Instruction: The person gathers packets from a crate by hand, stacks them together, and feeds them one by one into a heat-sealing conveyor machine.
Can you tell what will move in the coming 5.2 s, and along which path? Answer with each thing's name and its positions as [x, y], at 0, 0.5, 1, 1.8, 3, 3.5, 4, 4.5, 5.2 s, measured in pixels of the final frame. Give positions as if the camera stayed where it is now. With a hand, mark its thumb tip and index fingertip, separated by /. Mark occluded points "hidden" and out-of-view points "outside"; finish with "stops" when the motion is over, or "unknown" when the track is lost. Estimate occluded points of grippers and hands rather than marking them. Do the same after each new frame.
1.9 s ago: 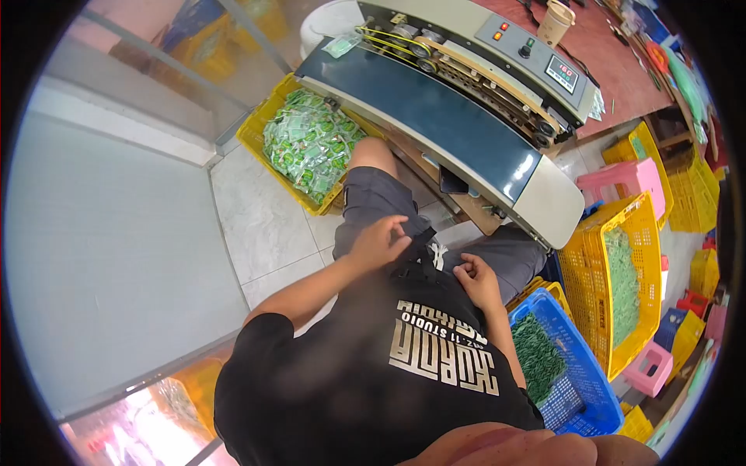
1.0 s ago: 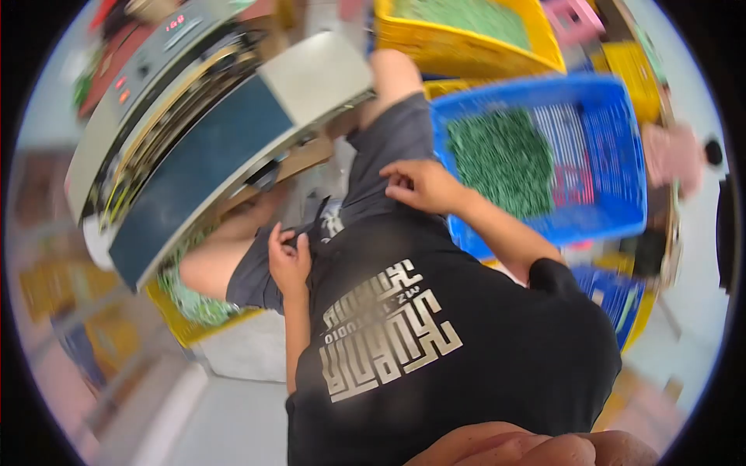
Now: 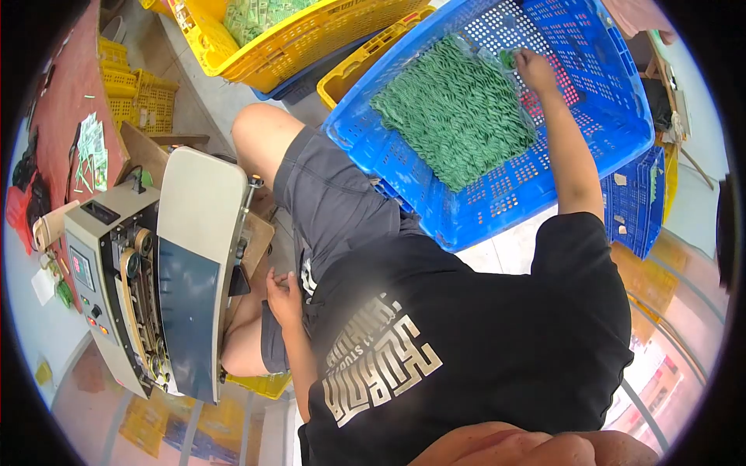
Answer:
stack of green and white packets: [507, 59] [484, 63] [496, 65] [492, 74] [523, 73] [510, 42] [421, 90] [198, 217] [198, 219]
left hand: [290, 274]/[272, 268] [291, 272]/[273, 267] [291, 271]/[275, 266] [288, 269]/[273, 265] [284, 268]/[277, 265] [285, 270]/[276, 266] [354, 252]/[304, 210] [230, 221]/[153, 228] [217, 240]/[168, 208]
right hand: [515, 55]/[518, 56] [477, 81]/[478, 47] [492, 75]/[485, 53] [498, 82]/[490, 53] [520, 64]/[523, 52] [508, 39]/[512, 30] [422, 96]/[417, 78] [191, 228]/[188, 204] [209, 209]/[149, 164]

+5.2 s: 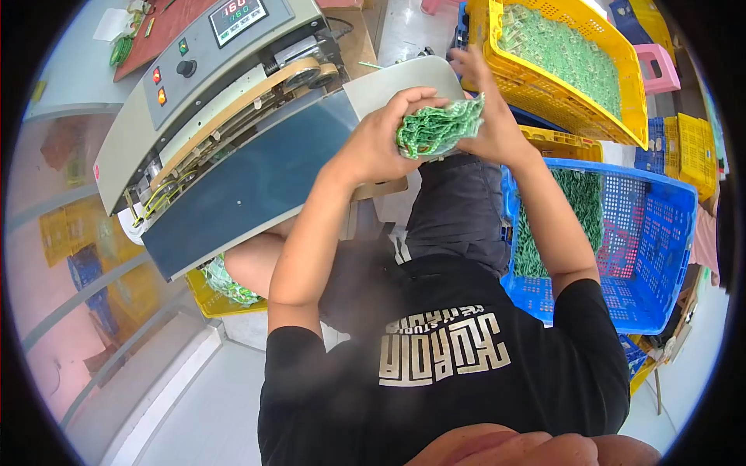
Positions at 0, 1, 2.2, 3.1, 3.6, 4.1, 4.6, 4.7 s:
stack of green and white packets: [439, 127] [421, 137] [427, 123] [439, 132] [438, 127] stops
left hand: [428, 156]/[434, 90] [409, 159]/[403, 105] [410, 138]/[411, 100] [435, 146]/[434, 92] [439, 147]/[426, 102] [438, 141]/[426, 99] stops
right hand: [442, 129]/[466, 51] [412, 176]/[437, 78] [429, 144]/[423, 92] [435, 146]/[435, 93] [429, 156]/[444, 84] [488, 142]/[484, 128] [470, 133]/[477, 129] [471, 132]/[478, 129]

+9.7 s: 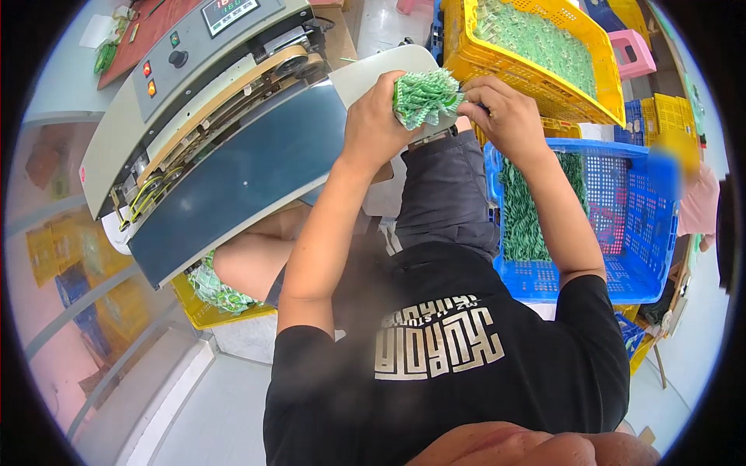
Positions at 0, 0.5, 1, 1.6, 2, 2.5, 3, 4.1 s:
right hand: [459, 107]/[469, 99] [462, 108]/[463, 99] [461, 108]/[463, 99] [472, 108]/[471, 98] [472, 117]/[469, 102] [476, 118]/[481, 99] [477, 117]/[476, 107] [470, 116]/[468, 107]

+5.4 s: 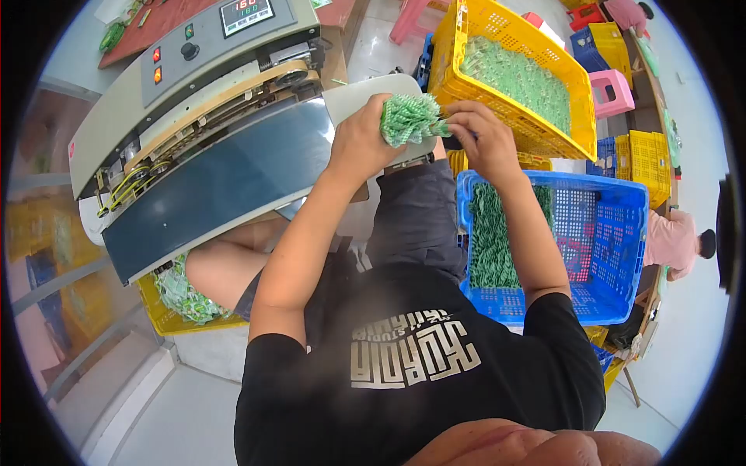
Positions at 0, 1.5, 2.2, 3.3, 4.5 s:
thin wrapped stick: hidden hidden [677, 124] [455, 218] [431, 255]
right hand: [451, 128]/[452, 122] [444, 134]/[443, 123] [699, 166]/[703, 160] [466, 218]/[463, 213] [450, 249]/[442, 251]

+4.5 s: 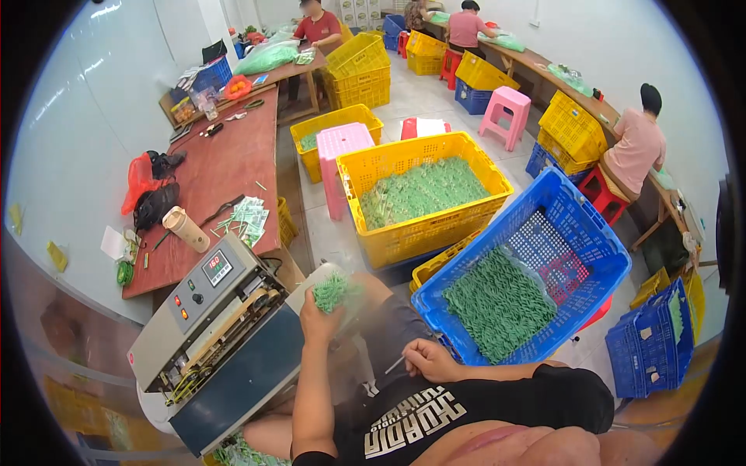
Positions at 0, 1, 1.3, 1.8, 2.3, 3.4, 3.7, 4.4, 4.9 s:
thin wrapped stick: [395, 363] [450, 300] [388, 335] [273, 183] hidden hidden hidden hidden hidden
right hand: [405, 353]/[402, 357] [458, 289]/[456, 283] [398, 320]/[397, 324] [275, 203]/[271, 198] [457, 218]/[468, 183] [388, 366]/[394, 368] [372, 370]/[381, 372] [394, 322]/[396, 308] [356, 306]/[342, 255]

